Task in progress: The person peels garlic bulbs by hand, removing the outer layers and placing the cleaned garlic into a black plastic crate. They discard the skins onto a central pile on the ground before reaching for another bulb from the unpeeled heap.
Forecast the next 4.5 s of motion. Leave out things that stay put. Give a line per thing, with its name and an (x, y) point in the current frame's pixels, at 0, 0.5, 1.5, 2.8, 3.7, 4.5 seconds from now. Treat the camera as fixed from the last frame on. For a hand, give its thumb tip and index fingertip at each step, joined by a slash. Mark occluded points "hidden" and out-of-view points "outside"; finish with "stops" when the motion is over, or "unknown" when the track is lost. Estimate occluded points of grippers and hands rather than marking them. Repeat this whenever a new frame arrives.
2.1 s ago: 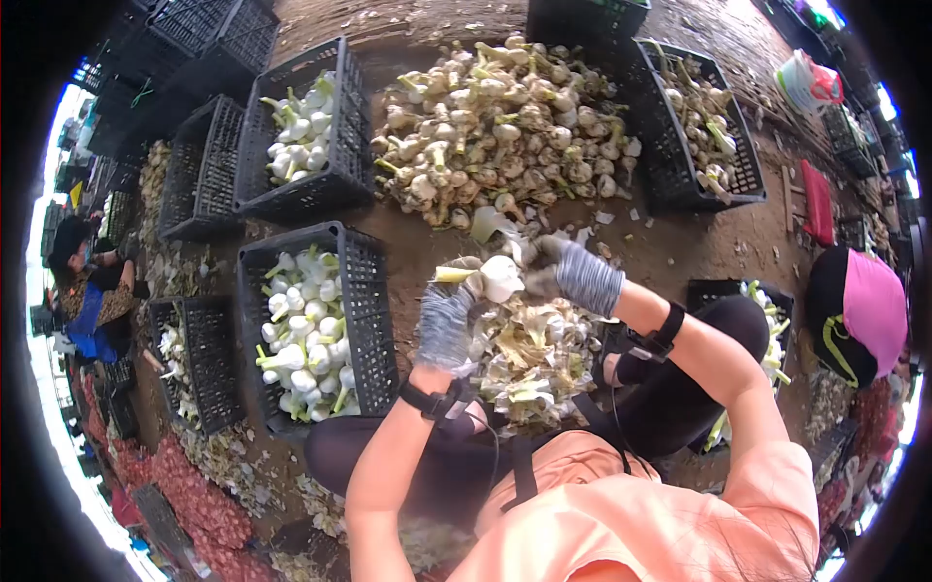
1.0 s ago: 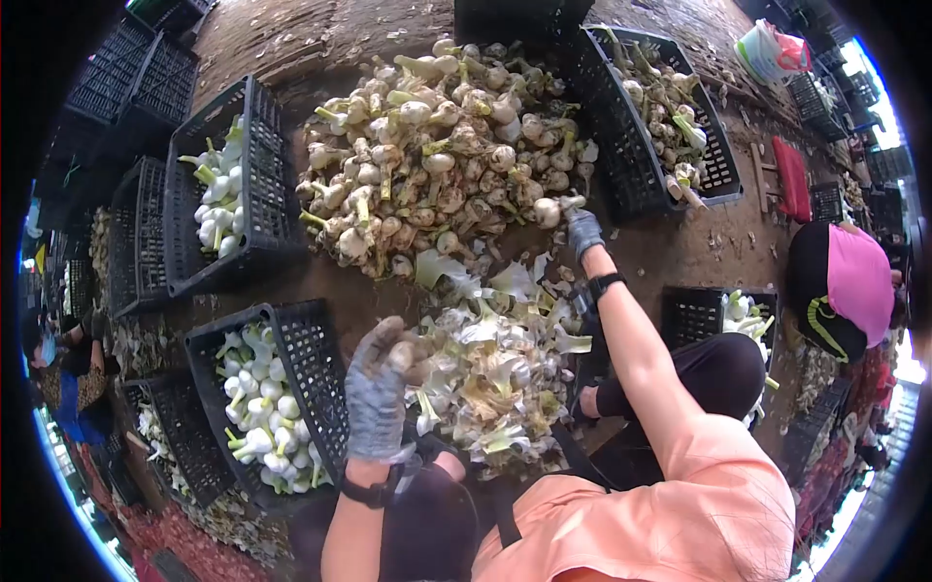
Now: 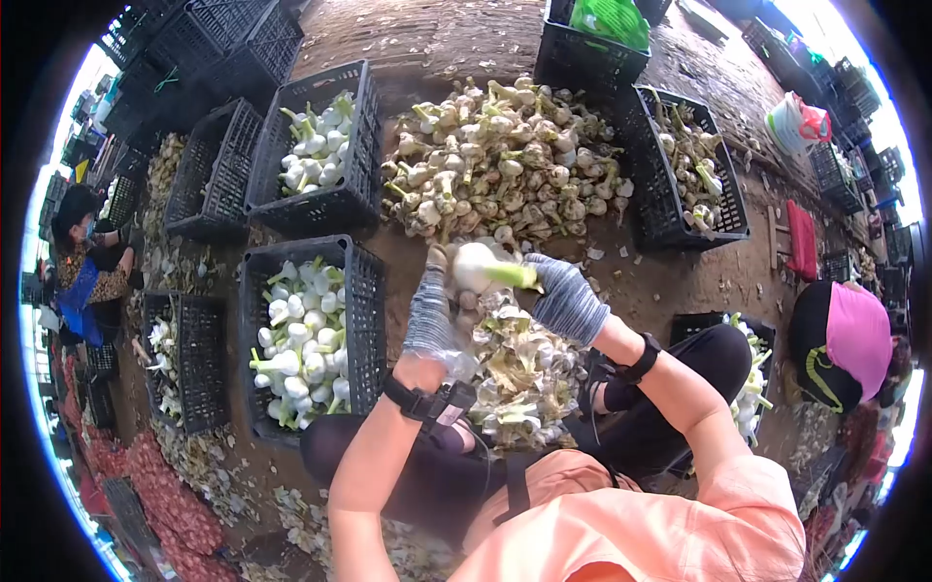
garlic bulb with stem: (479, 268) (491, 272) (387, 204) hidden hidden hidden
garlic bulb with stem: hidden hidden hidden (505, 249) (494, 290) (518, 289)
left hand: (438, 248)/(463, 253) (498, 277)/(490, 254) (352, 222)/(369, 216) (519, 276)/(491, 227) (463, 250)/(506, 281) (511, 287)/(507, 267)
right hand: (518, 294)/(513, 280) (549, 270)/(531, 248) (537, 343)/(545, 322) (528, 222)/(521, 237) (527, 298)/(515, 277) (542, 241)/(535, 234)

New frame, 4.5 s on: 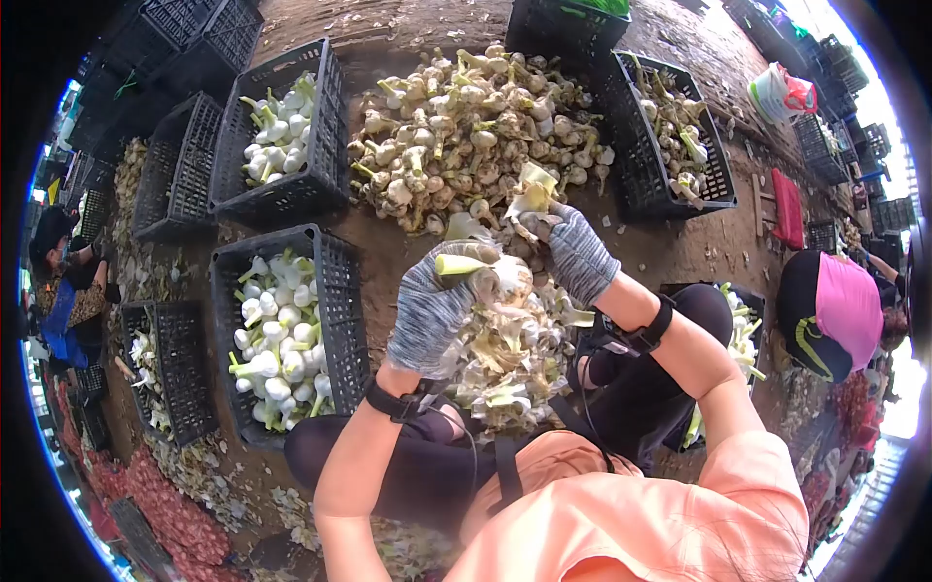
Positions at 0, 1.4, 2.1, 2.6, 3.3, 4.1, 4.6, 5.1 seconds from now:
garlic bulb with stem: (499, 276) (486, 276) (496, 277) (501, 280) (484, 263) (475, 269) hidden hidden
left hand: (492, 274)/(485, 251) (474, 269)/(473, 247) (480, 276)/(490, 258) (489, 280)/(497, 263) (456, 258)/(464, 239) (449, 259)/(457, 261) (240, 211)/(260, 184) (383, 227)/(396, 221)
right hand: (523, 219)/(514, 211) (523, 253)/(517, 246) (516, 256)/(515, 247) (522, 250)/(514, 253) (535, 325)/(517, 319) (520, 247)/(518, 233) (526, 265)/(532, 261) (555, 187)/(563, 180)

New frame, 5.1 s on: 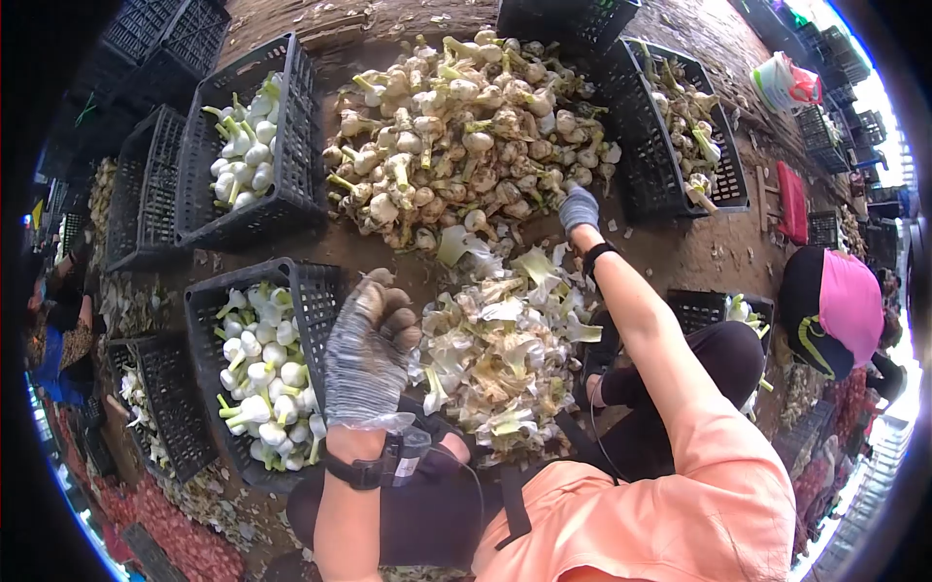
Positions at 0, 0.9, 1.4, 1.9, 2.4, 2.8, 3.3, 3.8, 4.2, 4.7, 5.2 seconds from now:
garlic bulb with stem: (568, 191) (501, 339) (504, 344) (494, 336) (491, 332) (475, 341) (493, 339) (490, 337) (523, 356) (515, 353) (509, 333)
left hand: (365, 291)/(381, 276) (534, 374)/(496, 305) (485, 383)/(510, 326) (478, 355)/(493, 312) (510, 351)/(494, 317) (441, 304)/(487, 332) (458, 314)/(495, 332) (465, 321)/(482, 300) (513, 377)/(521, 319) (501, 334)/(508, 311) (518, 362)/(499, 302)
right hand: (560, 194)/(568, 185) (533, 324)/(518, 291) (556, 319)/(528, 295) (524, 340)/(512, 306) (517, 333)/(506, 301) (530, 335)/(511, 321) (515, 346)/(509, 305) (535, 311)/(525, 293) (575, 277)/(564, 259) (541, 340)/(527, 314) (535, 344)/(536, 293)

